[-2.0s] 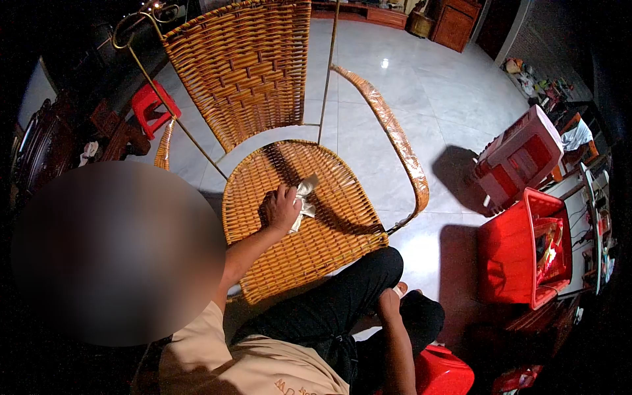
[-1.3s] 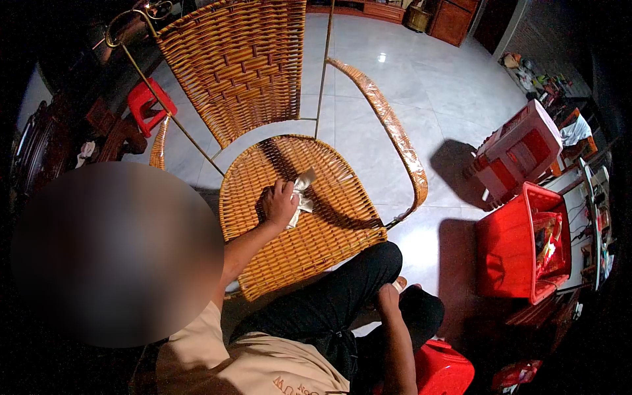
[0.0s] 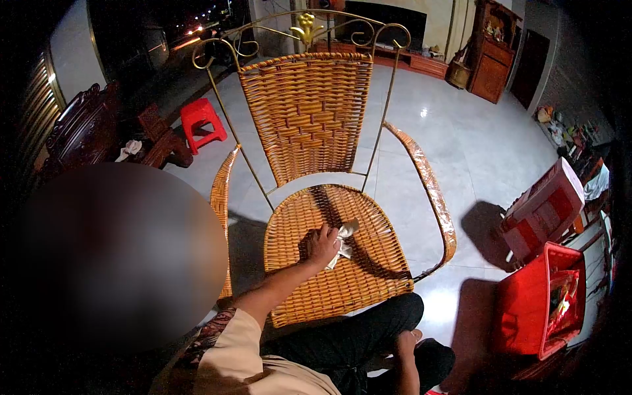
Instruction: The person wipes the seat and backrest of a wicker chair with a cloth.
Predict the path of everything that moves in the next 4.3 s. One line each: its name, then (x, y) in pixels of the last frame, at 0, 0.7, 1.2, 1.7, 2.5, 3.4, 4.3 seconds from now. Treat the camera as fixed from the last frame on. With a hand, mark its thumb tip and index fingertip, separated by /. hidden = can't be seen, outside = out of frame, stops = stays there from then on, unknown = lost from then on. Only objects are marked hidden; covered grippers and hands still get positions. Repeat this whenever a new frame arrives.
white cloth: (342, 244) (342, 244) (328, 206) (334, 198) (380, 258) (310, 214) (304, 274)
left hand: (336, 243)/(333, 232) (338, 241)/(335, 230) (320, 208)/(320, 196) (325, 208)/(321, 198) (364, 260)/(363, 260) (308, 216)/(305, 212) (297, 281)/(294, 273)

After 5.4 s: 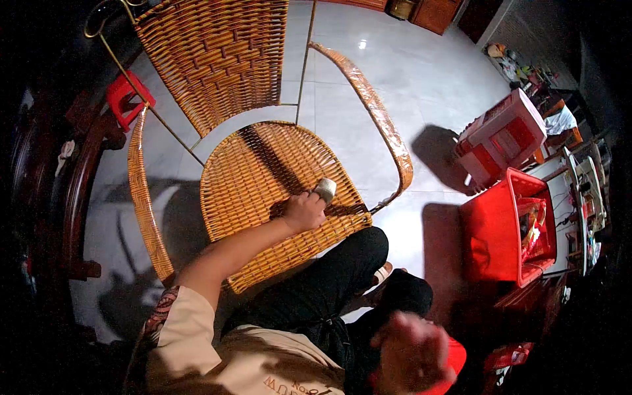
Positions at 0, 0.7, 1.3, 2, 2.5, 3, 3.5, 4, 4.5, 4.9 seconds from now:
white cloth: (322, 193) (323, 193) (323, 193) (330, 196) (342, 187) (339, 199) (317, 226) (258, 142) (256, 140) (315, 188)

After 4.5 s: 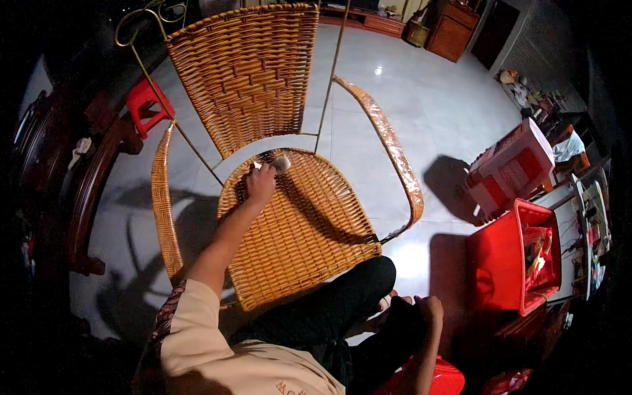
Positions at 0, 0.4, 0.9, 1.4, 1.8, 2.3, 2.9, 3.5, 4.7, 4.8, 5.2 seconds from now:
white cloth: (275, 166) (329, 216) (316, 192) (284, 163) (334, 200) (337, 257) (326, 225) (280, 168) (276, 225) (261, 195) (248, 182)
left hand: (270, 177)/(270, 171) (320, 227)/(317, 225) (301, 200)/(299, 200) (278, 174)/(277, 170) (329, 220)/(323, 215) (321, 272)/(335, 260) (311, 227)/(319, 226) (270, 183)/(270, 171) (265, 231)/(271, 219) (250, 204)/(253, 190) (239, 190)/(244, 177)

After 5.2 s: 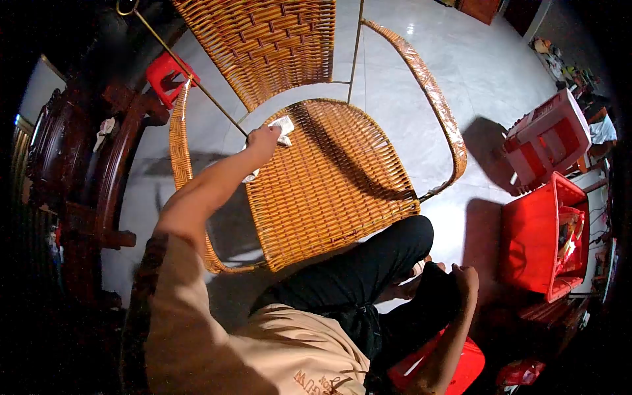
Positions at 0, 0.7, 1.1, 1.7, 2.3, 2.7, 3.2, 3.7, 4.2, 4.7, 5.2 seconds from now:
white cloth: (276, 135) (291, 218) (333, 199) (297, 126) (348, 172) (381, 204) (300, 118) (356, 130) (390, 199) (431, 262) (443, 347)
left hand: (268, 144)/(272, 131) (289, 226)/(292, 212) (323, 202)/(329, 189) (293, 128)/(294, 124) (343, 187)/(348, 177) (367, 204)/(378, 199) (296, 118)/(294, 112) (350, 140)/(349, 135) (380, 209)/(386, 202) (417, 270)/(429, 260) (446, 324)/(450, 319)
right hand: (455, 267)/(458, 274) (460, 272)/(461, 280) (457, 270)/(459, 277) (455, 266)/(459, 275) (460, 272)/(462, 280) (460, 273)/(462, 280) (459, 266)/(461, 274) (458, 268)/(461, 277) (466, 269)/(466, 277) (442, 292)/(454, 283) (448, 349)/(462, 344)

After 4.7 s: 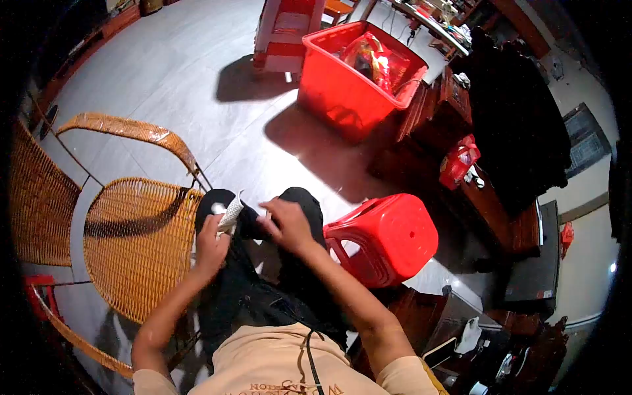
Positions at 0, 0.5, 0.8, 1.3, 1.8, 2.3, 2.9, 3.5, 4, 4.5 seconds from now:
white cloth: (228, 216) (328, 246) (403, 236) (395, 218) (429, 239) (384, 228) (420, 208) (390, 240) (372, 254) (271, 203)
left hand: (227, 233)/(225, 217) (294, 236)/(300, 226) (252, 218)/(252, 200) (260, 213)/(259, 193) (261, 209)/(261, 190) (262, 215)/(262, 195) (262, 210)/(260, 191) (265, 216)/(261, 196) (253, 219)/(249, 202) (215, 217)/(212, 203)
right hand: (261, 221)/(264, 205) (336, 242)/(342, 224) (404, 239)/(413, 234) (389, 221)/(397, 212) (426, 237)/(434, 238) (380, 227)/(389, 223) (415, 201)/(425, 202) (382, 240)/(391, 235) (369, 250)/(375, 247) (267, 204)/(270, 188)

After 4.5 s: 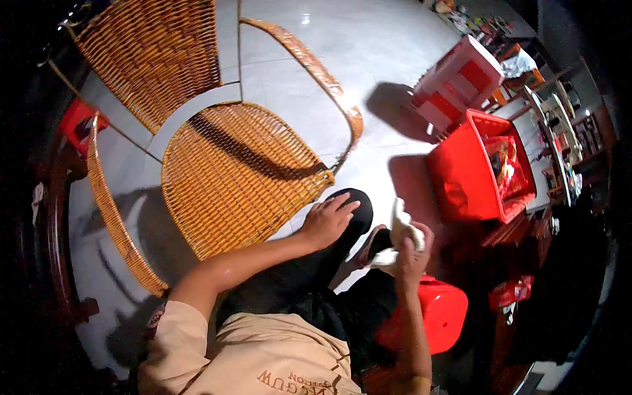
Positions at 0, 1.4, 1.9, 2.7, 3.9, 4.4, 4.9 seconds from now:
white cloth: (401, 237) (244, 206) (278, 185) (252, 187) (255, 200) (290, 213) (286, 184)
left hand: (347, 213)/(352, 200) (232, 153)/(225, 151) (232, 153)/(225, 150) (233, 153)/(227, 151) (231, 153)/(224, 147) (275, 207)/(270, 186) (270, 190)/(273, 180)
right hand: (406, 237)/(415, 227) (246, 201)/(248, 201) (270, 190)/(278, 185) (243, 175)/(243, 166) (380, 223)/(388, 215) (395, 217)/(399, 220) (396, 217)/(399, 218)

